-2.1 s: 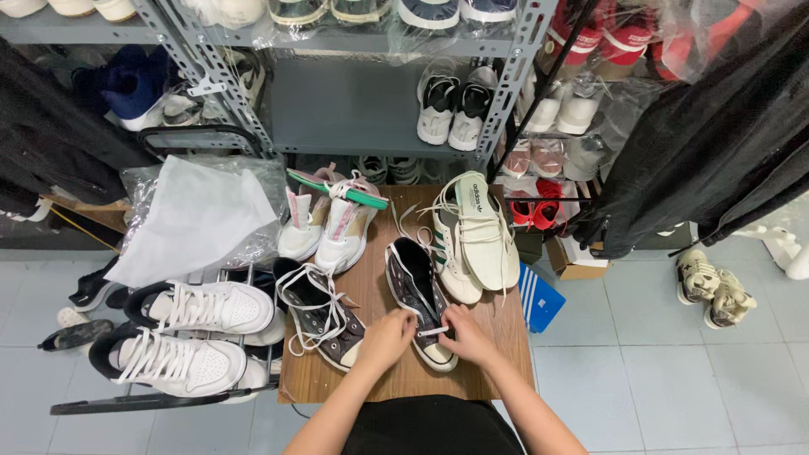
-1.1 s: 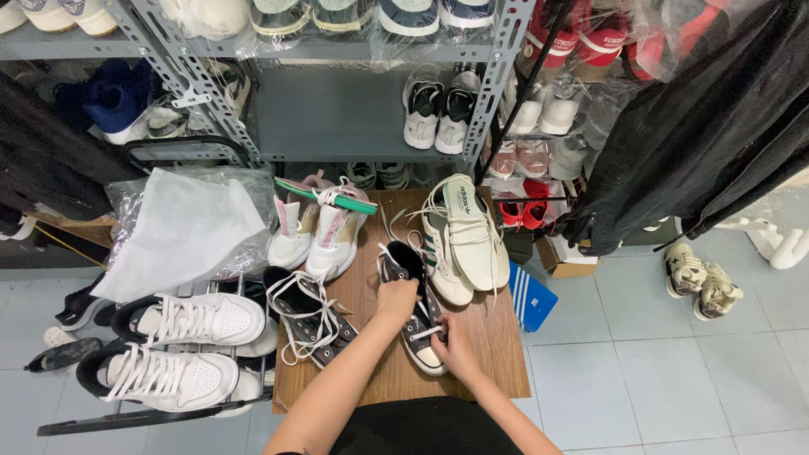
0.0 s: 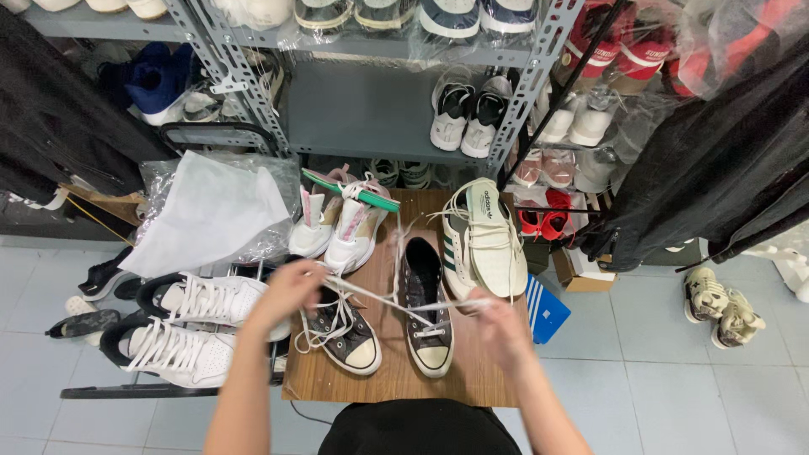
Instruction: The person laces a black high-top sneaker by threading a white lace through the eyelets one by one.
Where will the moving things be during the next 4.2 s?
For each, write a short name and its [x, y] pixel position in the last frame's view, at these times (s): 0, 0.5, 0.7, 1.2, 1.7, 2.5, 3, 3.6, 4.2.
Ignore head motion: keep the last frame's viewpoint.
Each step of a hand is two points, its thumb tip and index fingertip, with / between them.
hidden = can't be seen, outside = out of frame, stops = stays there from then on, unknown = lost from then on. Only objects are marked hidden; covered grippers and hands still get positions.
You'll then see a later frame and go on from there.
black high-top sneaker: [426, 310] [426, 310] [426, 310] [426, 309] [418, 299] [409, 276] stops
white shoelace: [417, 312] [423, 324] [426, 326] [430, 328] [419, 319] [470, 276] [404, 287] [377, 303] [378, 299]
left hand: [325, 273]/[324, 281] [209, 277]/[177, 266] [337, 312]/[337, 290] [431, 350]/[405, 317] [407, 331]/[386, 315] [455, 262]/[463, 280] [311, 269]/[328, 292] [276, 301]/[282, 310] [269, 283]/[268, 276]
right hand: [482, 309]/[473, 308] [567, 268]/[591, 245] [481, 321]/[488, 304] [449, 326]/[453, 317] [444, 317]/[446, 314] [493, 271]/[490, 270] [485, 292]/[480, 290] [462, 297]/[465, 298] [448, 298]/[448, 293]

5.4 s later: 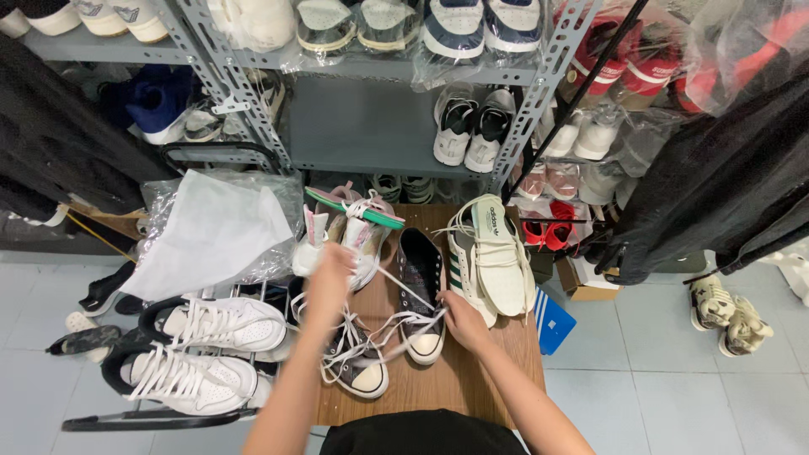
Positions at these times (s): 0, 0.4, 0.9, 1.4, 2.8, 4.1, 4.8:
white shoelace: [407, 303] [356, 297] [315, 297] [307, 289] [427, 278] [431, 307] [389, 312]
left hand: [343, 260]/[346, 260] [75, 248]/[70, 233] outside outside [446, 323]/[431, 313] [385, 309]/[378, 308] [326, 309]/[316, 294]
right hand: [445, 312]/[440, 297] [442, 311]/[437, 298] [429, 319]/[429, 307] [425, 304]/[430, 301] [451, 262]/[436, 266] [495, 313]/[503, 308] [412, 327]/[412, 311]

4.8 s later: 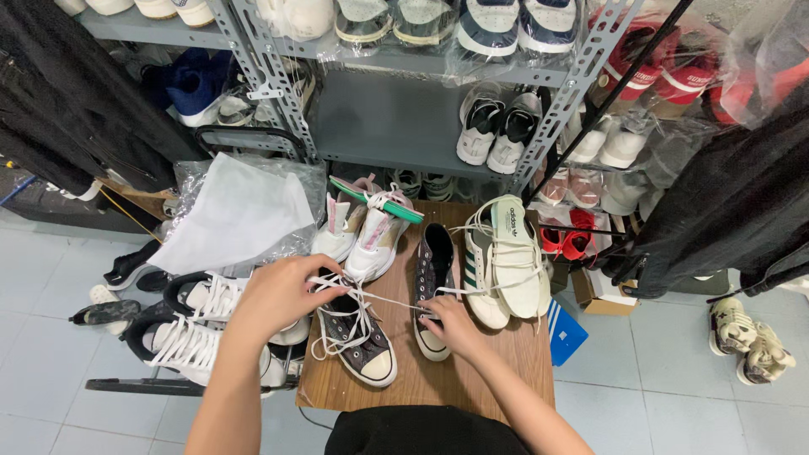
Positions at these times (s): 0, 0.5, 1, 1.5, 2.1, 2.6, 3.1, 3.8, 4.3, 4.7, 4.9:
white shoelace: [402, 303] [401, 307] [447, 303] [463, 301] [470, 289] [458, 292] [453, 284] [442, 281] [365, 315] [387, 315] [391, 314]
left hand: [342, 293]/[334, 278] [318, 297]/[315, 297] [380, 290]/[371, 307] [413, 276]/[413, 290] [396, 268]/[399, 281] [422, 290]/[426, 303] [460, 308]/[438, 270] [417, 283]/[416, 270] [410, 303]/[409, 296] [412, 306]/[414, 301] [416, 309]/[418, 305]
right hand: [423, 322]/[424, 306] [458, 315]/[460, 323] [538, 314]/[530, 324] [532, 323]/[517, 332] [589, 305]/[578, 321] [511, 292]/[498, 299] [477, 281]/[463, 285] [470, 281]/[458, 291] [376, 317]/[374, 324] [409, 297]/[411, 288] [430, 317]/[437, 309]

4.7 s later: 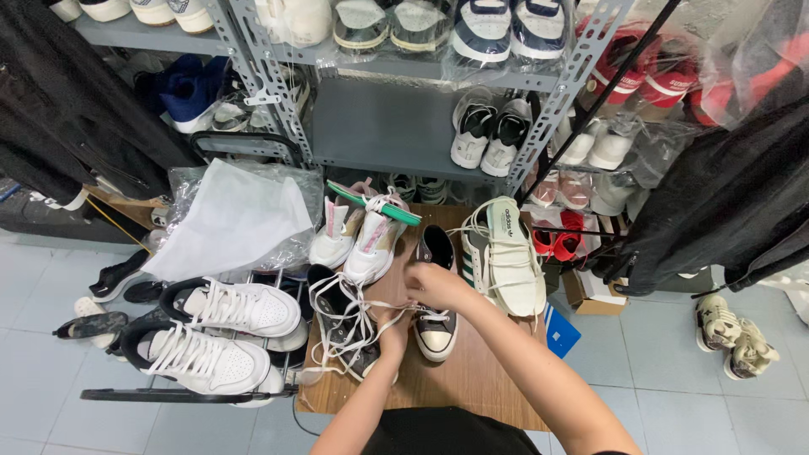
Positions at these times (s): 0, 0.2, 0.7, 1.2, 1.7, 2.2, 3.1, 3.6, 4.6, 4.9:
white shoelace: [386, 316] [389, 315] [395, 323] [398, 316] [411, 311] [492, 291] [434, 310] [437, 309] [458, 318] [451, 313]
left hand: [410, 307]/[412, 302] [414, 310]/[416, 305] [418, 309]/[418, 306] [415, 312]/[416, 305] [425, 307]/[411, 304] [424, 308]/[413, 305] [398, 300]/[402, 293] [403, 303]/[409, 292] [437, 305]/[434, 290] [435, 307]/[435, 290]
right hand: [408, 297]/[410, 287] [428, 317]/[434, 309] [431, 317]/[437, 317] [432, 317]/[430, 310] [447, 302]/[447, 302] [749, 300]/[741, 288] [451, 316]/[454, 310] [472, 307]/[474, 305] [479, 350]/[488, 331] [444, 355]/[460, 346]

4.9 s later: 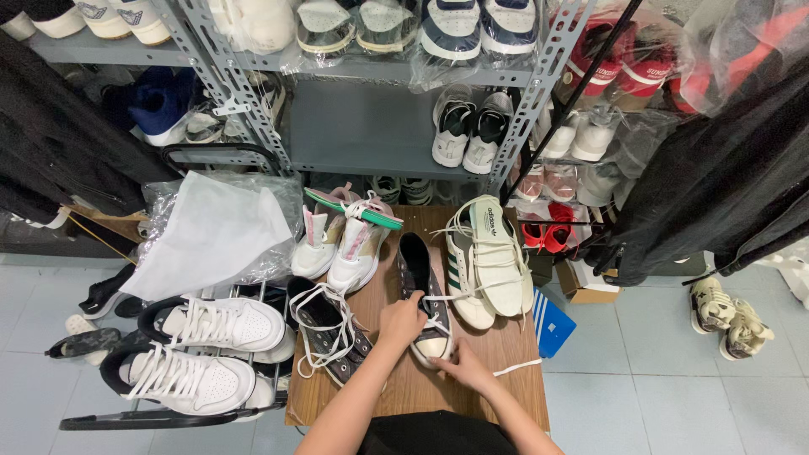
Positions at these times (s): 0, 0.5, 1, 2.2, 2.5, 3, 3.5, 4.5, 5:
white shoelace: [436, 316] [422, 311] [412, 320] [438, 320] [439, 320] [435, 326] [434, 316] [386, 328] [385, 325]
left hand: [420, 311]/[419, 293] [388, 301]/[382, 296] [202, 267]/[183, 255] [425, 333]/[435, 320] [426, 333]/[427, 324] [412, 335]/[411, 329] [383, 302]/[394, 316] [268, 326]/[274, 340] [285, 310]/[276, 295]
right hand: [431, 359]/[448, 348] [426, 365]/[440, 359] [453, 348]/[460, 351] [455, 320]/[469, 315] [454, 316]/[469, 312] [466, 315]/[477, 324] [502, 317]/[507, 337] [463, 329]/[460, 321] [443, 318]/[444, 315]

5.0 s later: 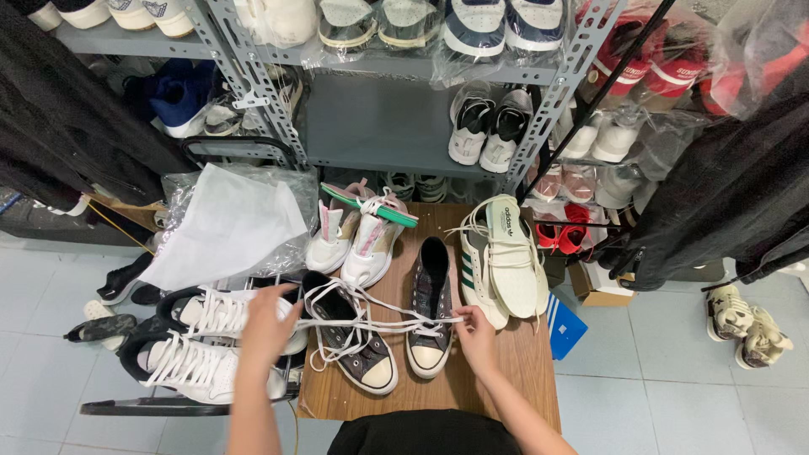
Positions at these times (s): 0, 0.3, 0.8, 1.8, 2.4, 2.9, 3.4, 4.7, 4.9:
white shoelace: [398, 324] [426, 324] [430, 325] [401, 313] [427, 318] [416, 315] [447, 323] [426, 328] [422, 326]
left hand: [299, 306]/[291, 291] [412, 319]/[416, 310] [437, 319]/[436, 316] [252, 256]/[237, 242] [403, 310]/[403, 308] [373, 308]/[378, 306] [402, 329]/[399, 324] [324, 270]/[323, 260] [298, 259]/[296, 245]
right hand: [456, 318]/[457, 315] [450, 316]/[455, 310] [448, 318]/[448, 298] [454, 313]/[449, 307] [460, 317]/[448, 305] [446, 325]/[445, 304] [524, 283]/[516, 287] [523, 327]/[514, 305] [471, 324]/[470, 303]

